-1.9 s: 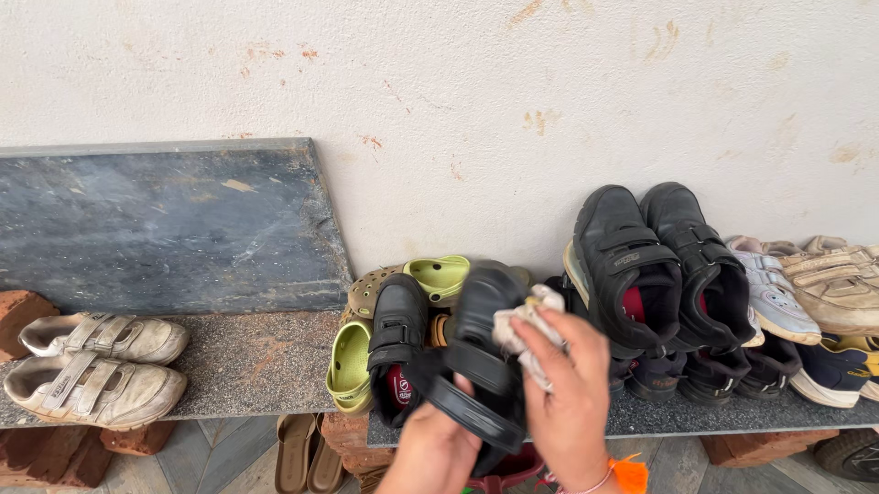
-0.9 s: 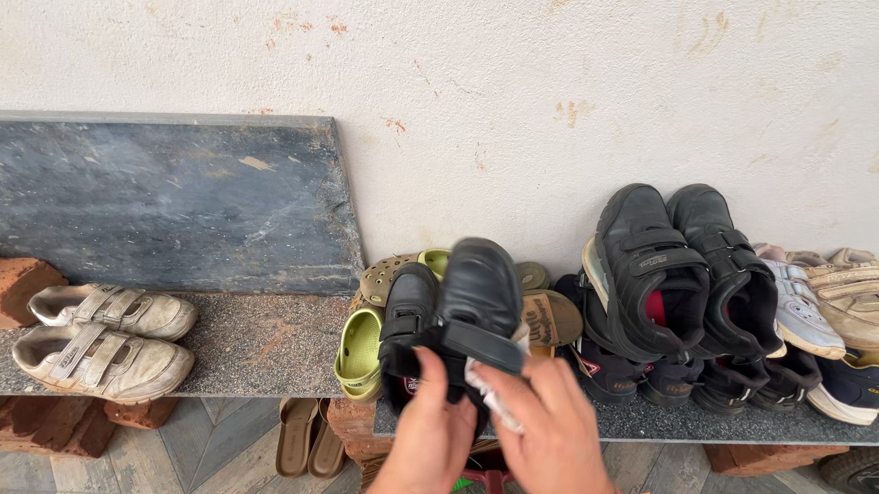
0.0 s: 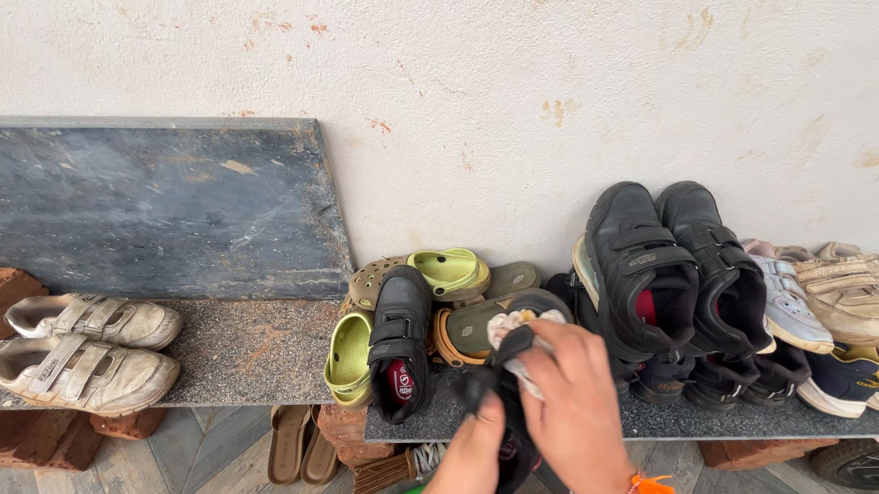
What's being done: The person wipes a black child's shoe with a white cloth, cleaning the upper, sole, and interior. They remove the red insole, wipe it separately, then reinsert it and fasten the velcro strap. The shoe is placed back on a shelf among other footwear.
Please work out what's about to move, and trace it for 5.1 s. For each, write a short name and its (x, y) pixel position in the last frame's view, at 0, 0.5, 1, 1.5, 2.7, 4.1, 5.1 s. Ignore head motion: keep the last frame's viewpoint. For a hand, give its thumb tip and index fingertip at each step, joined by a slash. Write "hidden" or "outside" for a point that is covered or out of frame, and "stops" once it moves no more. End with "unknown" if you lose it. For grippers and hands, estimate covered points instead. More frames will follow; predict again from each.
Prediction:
black velcro child's shoe: (511, 391) (474, 368) (508, 392) (474, 347) (425, 330) (442, 329) (534, 381)
white cloth: (519, 336) (507, 355) (570, 335) (536, 344) (474, 403) (471, 424) (580, 336)
left hand: (489, 391)/(494, 382) (397, 355)/(442, 334) (496, 469)/(526, 401) (462, 377)/(464, 355) (344, 347)/(407, 315) (363, 350)/(433, 326) (534, 421)/(538, 385)
right hand: (524, 375)/(520, 349) (512, 397)/(504, 358) (575, 338)/(574, 305) (542, 369)/(540, 331) (472, 439)/(467, 407) (461, 462)/(458, 438) (584, 335)/(594, 314)

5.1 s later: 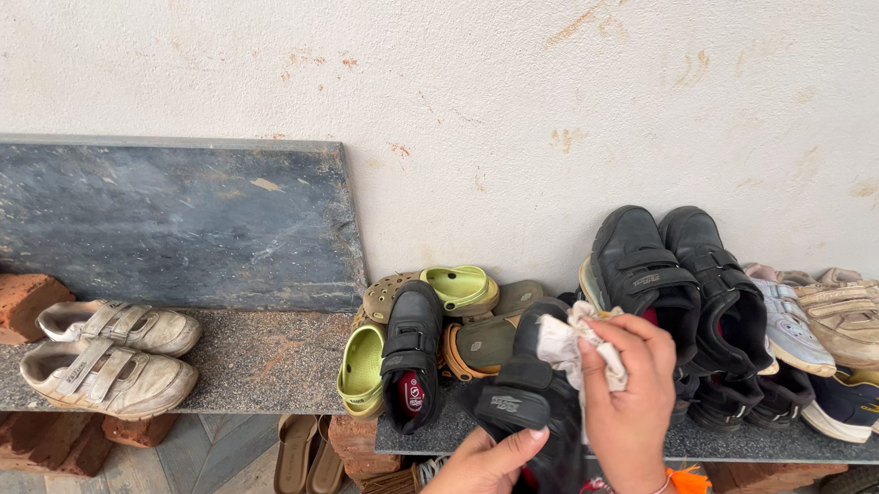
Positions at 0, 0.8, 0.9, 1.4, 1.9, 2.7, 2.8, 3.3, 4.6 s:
black velcro child's shoe: (536, 391) (420, 344) (425, 344) (444, 329) (466, 365) (407, 349) (402, 355) (416, 351) (435, 373)
white cloth: (580, 346) (499, 424) (508, 418) (518, 428) (503, 337) (435, 407) (478, 399) (483, 380) (510, 419)
left hand: (535, 428)/(540, 396) (370, 340)/(406, 317) (394, 346)/(423, 324) (485, 405)/(477, 376) (493, 400)/(489, 367) (340, 347)/(418, 340) (324, 342)/(392, 313) (423, 340)/(456, 330) (422, 352)/(440, 346)
right hand: (584, 346)/(593, 326) (489, 430)/(519, 379) (492, 414)/(508, 367) (499, 421)/(514, 379) (507, 375)/(510, 326) (451, 473)/(440, 448) (475, 437)/(466, 401) (477, 429)/(468, 392) (499, 430)/(516, 407)

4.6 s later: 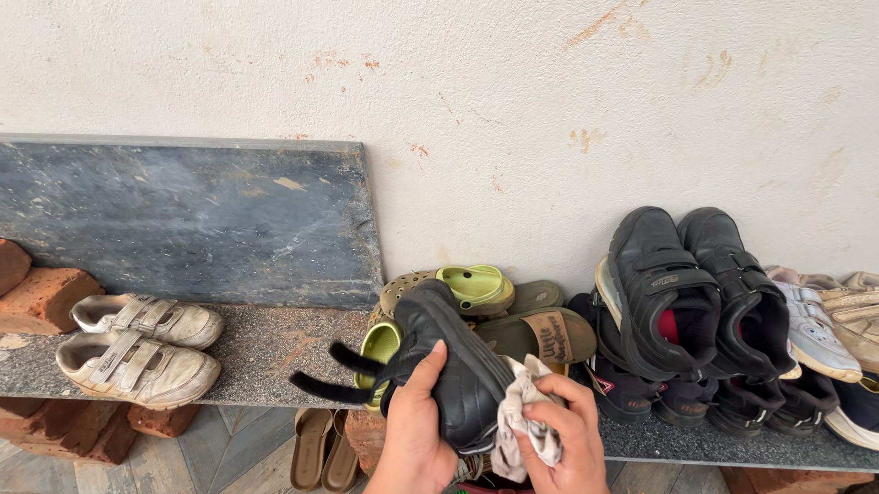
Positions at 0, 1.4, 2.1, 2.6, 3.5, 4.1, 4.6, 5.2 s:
black velcro child's shoe: (450, 368) (527, 386) (511, 375) (510, 375) (489, 360) (493, 363) (531, 329) (552, 328)
white cloth: (525, 414) (645, 343) (576, 374) (576, 375) (536, 393) (558, 376) (601, 363) (623, 363)
left hand: (439, 347)/(456, 341) (532, 453)/(523, 413) (528, 441)/(523, 397) (523, 443)/(531, 391) (507, 405)/(497, 374) (491, 409)/(508, 366) (514, 400)/(521, 357) (499, 402)/(503, 362)
right hand: (513, 426)/(531, 403) (696, 314)/(676, 292) (566, 345)/(565, 316) (565, 349)/(574, 329) (545, 405)/(543, 366) (536, 373)/(527, 356) (573, 366)/(566, 345) (602, 350)/(585, 335)

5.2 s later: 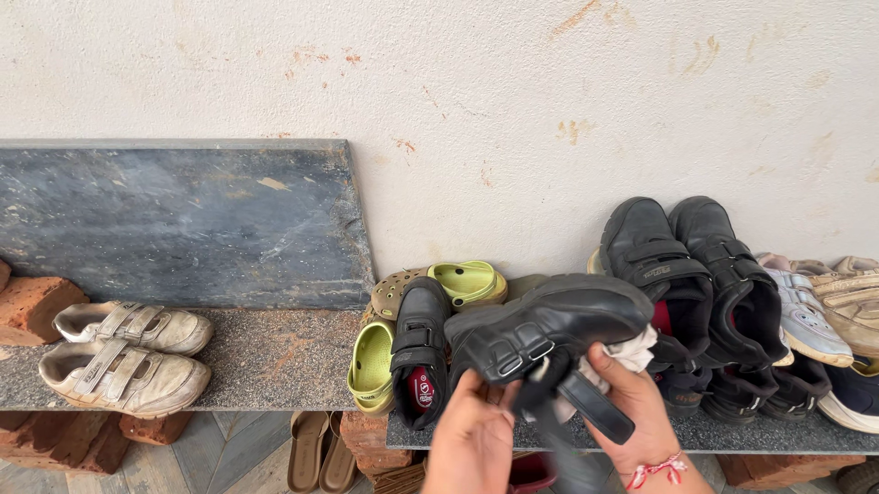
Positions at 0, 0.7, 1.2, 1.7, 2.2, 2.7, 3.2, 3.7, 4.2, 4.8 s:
black velcro child's shoe: (547, 327) (451, 344) (478, 377) (451, 374) (463, 378) (434, 371) (439, 359) (463, 369) (449, 352) (507, 391)
white cloth: (618, 360) (601, 339) (615, 324) (530, 342) (533, 375) (498, 364) (490, 385) (547, 354) (498, 376) (528, 340)
left hand: (494, 403)/(497, 363) (472, 364)/(488, 367) (525, 395)/(521, 421) (473, 367)/(503, 395) (531, 405)/(505, 437) (481, 371)/(486, 417) (443, 362)/(487, 372) (507, 381)/(513, 397) (468, 369)/(479, 402) (530, 458)/(513, 400)
right hand: (597, 347)/(579, 332) (652, 307)/(619, 289) (676, 322)/(672, 293) (540, 356)/(565, 309) (554, 342)/(537, 334) (541, 390)/(513, 351) (510, 416)/(484, 355) (555, 351)/(559, 316) (509, 419)/(492, 343) (541, 376)/(526, 343)

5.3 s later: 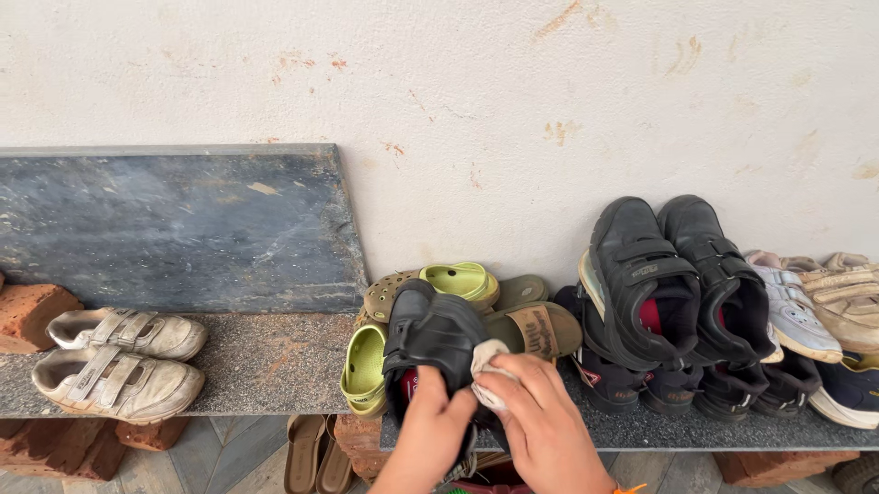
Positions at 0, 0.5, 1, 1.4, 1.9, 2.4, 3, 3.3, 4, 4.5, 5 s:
black velcro child's shoe: (446, 346) (482, 397) (434, 342) (471, 362) (443, 341) (474, 360) (476, 357) (468, 353) (484, 386) (483, 395) (484, 406)
white cloth: (489, 373) (516, 345) (494, 375) (509, 354) (544, 397) (569, 388) (578, 367) (579, 368) (485, 451) (490, 467) (507, 474)
left hand: (471, 391)/(449, 347) (514, 445)/(503, 375) (456, 371)/(440, 347) (508, 419)/(486, 364) (411, 365)/(404, 338) (377, 337)/(403, 380) (369, 328)/(425, 351) (387, 337)/(434, 361) (447, 357)/(456, 368) (460, 366)/(459, 375) (461, 375)/(465, 389)
right hand: (508, 415)/(483, 377) (530, 378)/(512, 343) (507, 410)/(489, 371) (513, 386)/(503, 350) (541, 365)/(533, 333) (550, 353)/(556, 338) (558, 332)/(558, 319) (573, 330)/(580, 332) (496, 437)/(496, 406) (500, 436)/(506, 403) (510, 435)/(504, 397)

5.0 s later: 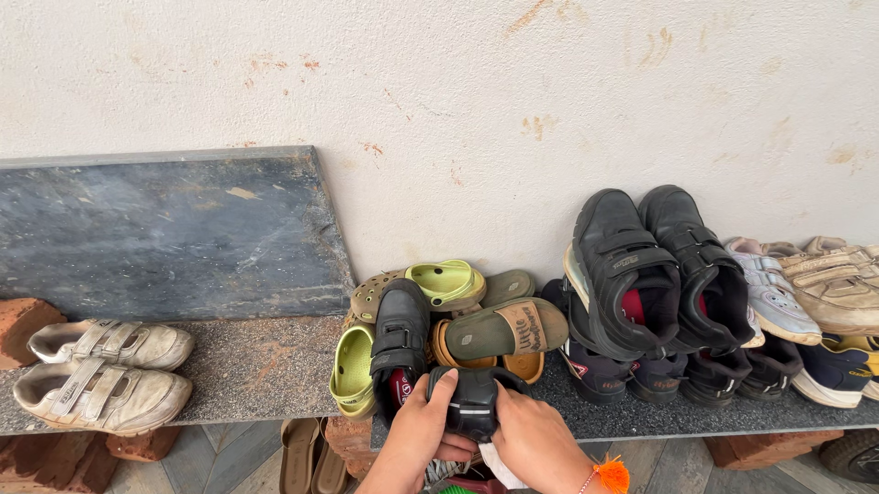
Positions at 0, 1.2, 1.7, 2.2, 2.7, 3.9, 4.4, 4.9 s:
black velcro child's shoe: (474, 401) (476, 401) (478, 390) (469, 356) (475, 368) (436, 341) (444, 351) (466, 347)
white cloth: (500, 467) (497, 459) (563, 377) (600, 362) (549, 387) (558, 340) (478, 371) (491, 421)
red insole: hidden hidden (514, 357) (579, 282) (520, 300) (498, 391) hidden hidden
left hand: (450, 371)/(455, 384) (453, 376)/(459, 384) (431, 368)/(466, 387) (409, 363)/(450, 361) (432, 359)/(473, 365) (388, 341)/(447, 342) (414, 354)/(457, 355) (428, 357)/(448, 347)
right hand: (501, 428)/(494, 391) (504, 431)/(505, 417) (555, 343)/(551, 336) (650, 316)/(622, 306) (578, 340)/(556, 337) (590, 306)/(558, 295) (495, 385)/(496, 339) (508, 433)/(492, 404)

